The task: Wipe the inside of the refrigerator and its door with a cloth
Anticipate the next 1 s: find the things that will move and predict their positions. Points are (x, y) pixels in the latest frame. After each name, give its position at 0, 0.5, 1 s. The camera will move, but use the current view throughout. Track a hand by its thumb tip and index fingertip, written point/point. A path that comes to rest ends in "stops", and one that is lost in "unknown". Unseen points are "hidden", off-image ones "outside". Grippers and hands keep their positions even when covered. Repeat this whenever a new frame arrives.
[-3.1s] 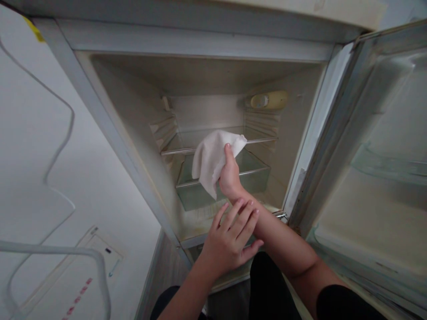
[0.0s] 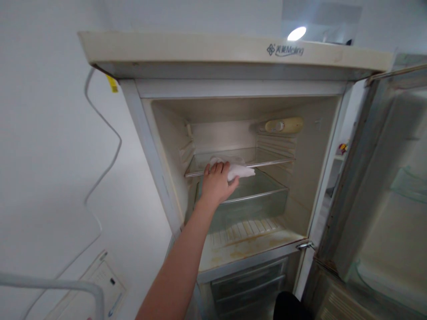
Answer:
left hand: (236, 177)/(229, 165) (237, 179)/(230, 165) (248, 176)/(247, 168)

